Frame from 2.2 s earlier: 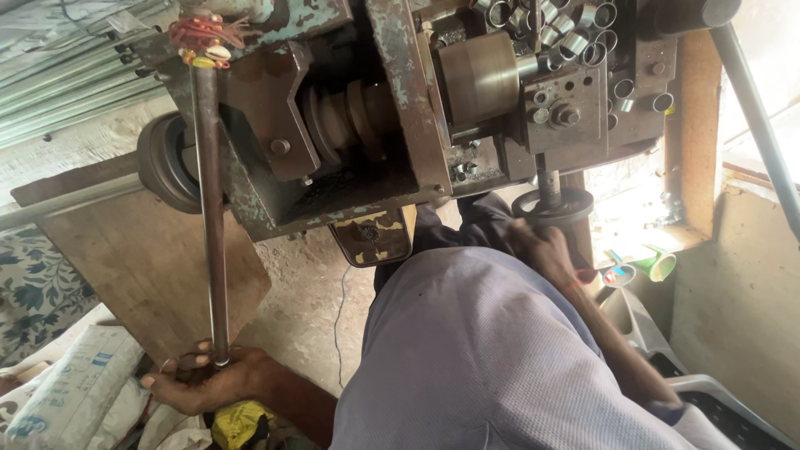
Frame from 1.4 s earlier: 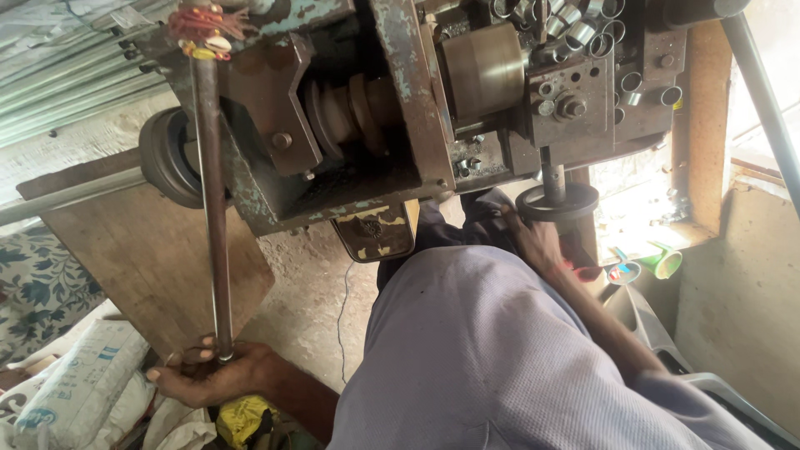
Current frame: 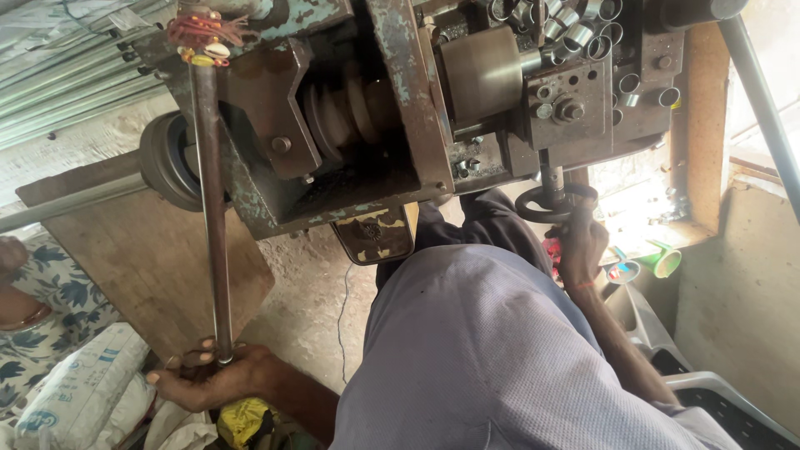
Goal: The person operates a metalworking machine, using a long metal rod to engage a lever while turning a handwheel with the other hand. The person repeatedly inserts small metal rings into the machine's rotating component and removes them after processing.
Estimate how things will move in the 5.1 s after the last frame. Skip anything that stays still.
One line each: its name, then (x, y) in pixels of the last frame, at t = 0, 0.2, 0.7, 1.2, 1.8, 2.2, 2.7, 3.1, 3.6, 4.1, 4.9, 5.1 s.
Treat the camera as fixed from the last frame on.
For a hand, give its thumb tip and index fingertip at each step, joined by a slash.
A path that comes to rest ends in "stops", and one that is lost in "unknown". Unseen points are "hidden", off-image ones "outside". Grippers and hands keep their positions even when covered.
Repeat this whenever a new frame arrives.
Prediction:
left hand: (150, 376)/(182, 361) (151, 376)/(185, 360) (154, 380)/(178, 358) (225, 346)/(184, 374) (148, 376)/(180, 361) (150, 378)/(187, 361) (150, 377)/(181, 359) (153, 381)/(179, 359) (147, 374)/(180, 360) stops
right hand: (591, 200)/(560, 228) (610, 203)/(567, 210) (524, 202)/(524, 217) (554, 219)/(542, 191) (519, 220)/(522, 208) (602, 202)/(570, 195) (517, 215)/(518, 213) (525, 231)/(528, 236) (554, 226)/(556, 205) (593, 203)/(557, 227) (550, 188)/(547, 205) (565, 223)/(554, 231)

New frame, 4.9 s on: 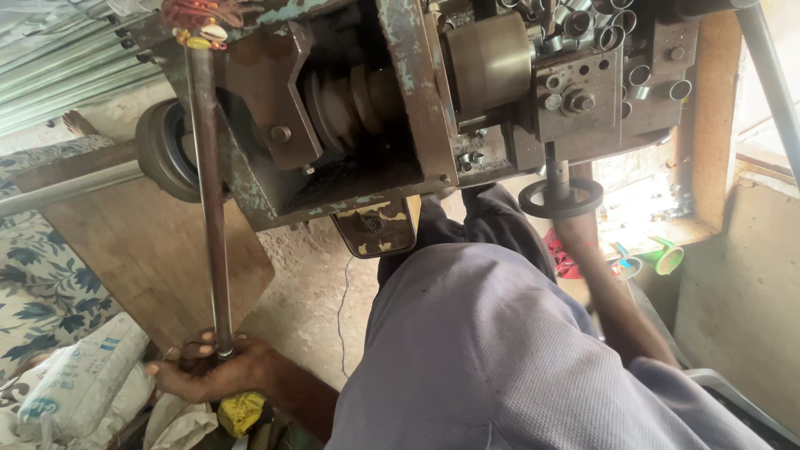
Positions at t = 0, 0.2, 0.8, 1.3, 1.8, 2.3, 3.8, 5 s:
right hand: (553, 182)/(549, 200) (568, 218)/(557, 225) (564, 223)/(567, 199) (590, 200)/(557, 218) (581, 203)/(560, 218) (552, 222)/(544, 227) (608, 196)/(572, 217) (583, 214)/(571, 201)

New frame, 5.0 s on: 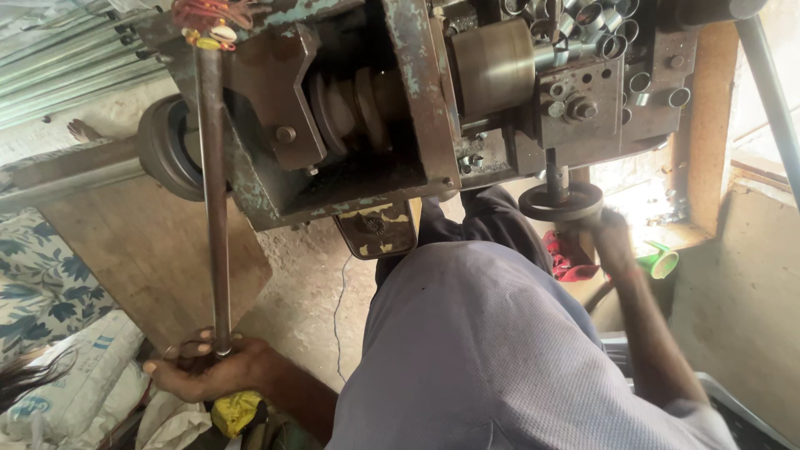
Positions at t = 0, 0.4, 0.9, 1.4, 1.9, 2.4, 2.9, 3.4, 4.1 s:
left hand: (147, 368)/(181, 354) (144, 372)/(178, 353) (203, 340)/(170, 366) (150, 371)/(179, 352) (146, 369)/(178, 355) (145, 372)/(177, 357) (156, 376)/(181, 351) (176, 354)/(164, 345) (155, 374)/(189, 353)
right hand: (578, 217)/(567, 205) (583, 206)/(557, 227) (562, 209)/(562, 219) (546, 228)/(542, 230) (525, 225)/(518, 214) (573, 205)/(552, 223) (607, 195)/(567, 225) (577, 222)/(564, 227) (576, 212)/(570, 201)

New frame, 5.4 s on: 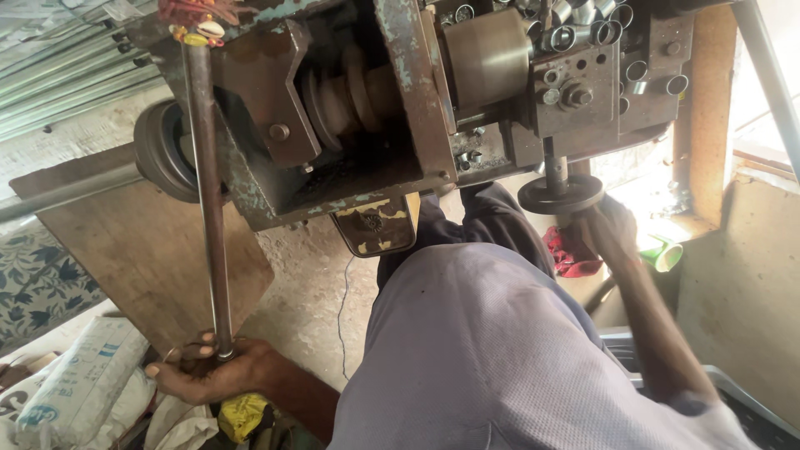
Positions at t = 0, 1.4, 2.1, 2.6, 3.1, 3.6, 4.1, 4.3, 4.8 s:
left hand: (199, 341)/(169, 365) (150, 371)/(184, 360) (151, 368)/(185, 357) (150, 378)/(183, 360) (149, 374)/(187, 363) (152, 376)/(184, 356) (152, 372)/(183, 355) (151, 375)/(179, 353) (152, 373)/(192, 363)
right hand: (576, 217)/(573, 218) (616, 194)/(569, 204) (583, 222)/(576, 216) (528, 212)/(532, 204) (537, 215)/(532, 222) (604, 193)/(576, 204) (562, 225)/(558, 220) (531, 226)/(523, 220) (557, 233)/(554, 225)

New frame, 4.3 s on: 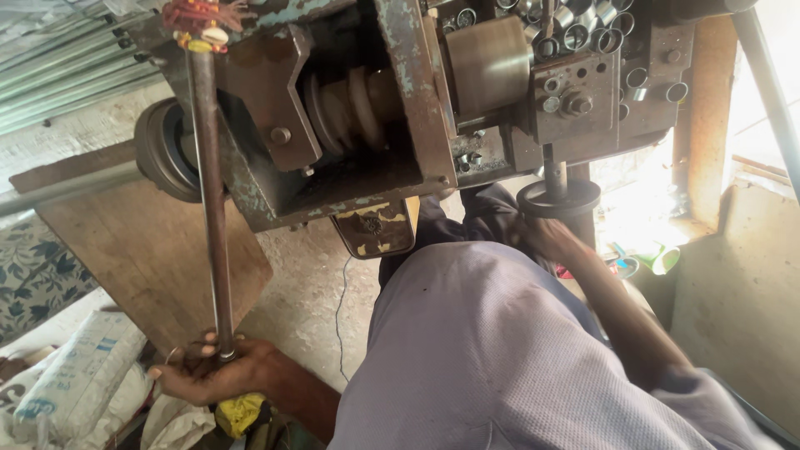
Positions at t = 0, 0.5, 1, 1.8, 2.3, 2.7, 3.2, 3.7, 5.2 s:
left hand: (146, 375)/(174, 353) (147, 373)/(188, 362) (142, 374)/(178, 358) (147, 376)/(185, 356) (207, 341)/(163, 369) (144, 379)/(183, 358) (150, 379)/(183, 352) (149, 370)/(181, 348) (150, 376)/(183, 353)
right hand: (528, 224)/(520, 218) (554, 232)/(551, 223) (596, 195)/(560, 209) (567, 210)/(559, 195) (553, 209)/(549, 191) (563, 198)/(564, 187) (610, 195)/(568, 207) (520, 203)/(521, 208) (592, 196)/(559, 212)

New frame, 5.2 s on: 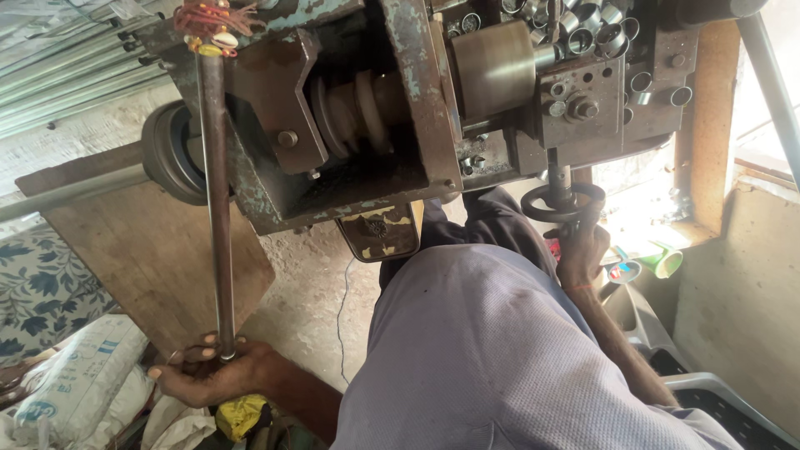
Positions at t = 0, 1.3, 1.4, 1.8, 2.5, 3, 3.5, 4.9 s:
left hand: (156, 376)/(189, 353) (200, 341)/(160, 370) (152, 371)/(181, 352) (148, 372)/(185, 357) (199, 338)/(154, 366) (207, 337)/(159, 367) (154, 378)/(177, 352) (198, 342)/(161, 362)
right hand: (595, 199)/(563, 215) (556, 207)/(552, 179) (526, 209)/(529, 196) (532, 213)/(535, 201) (605, 201)/(572, 222) (588, 216)/(573, 223) (534, 215)/(541, 201) (537, 200)/(539, 198)

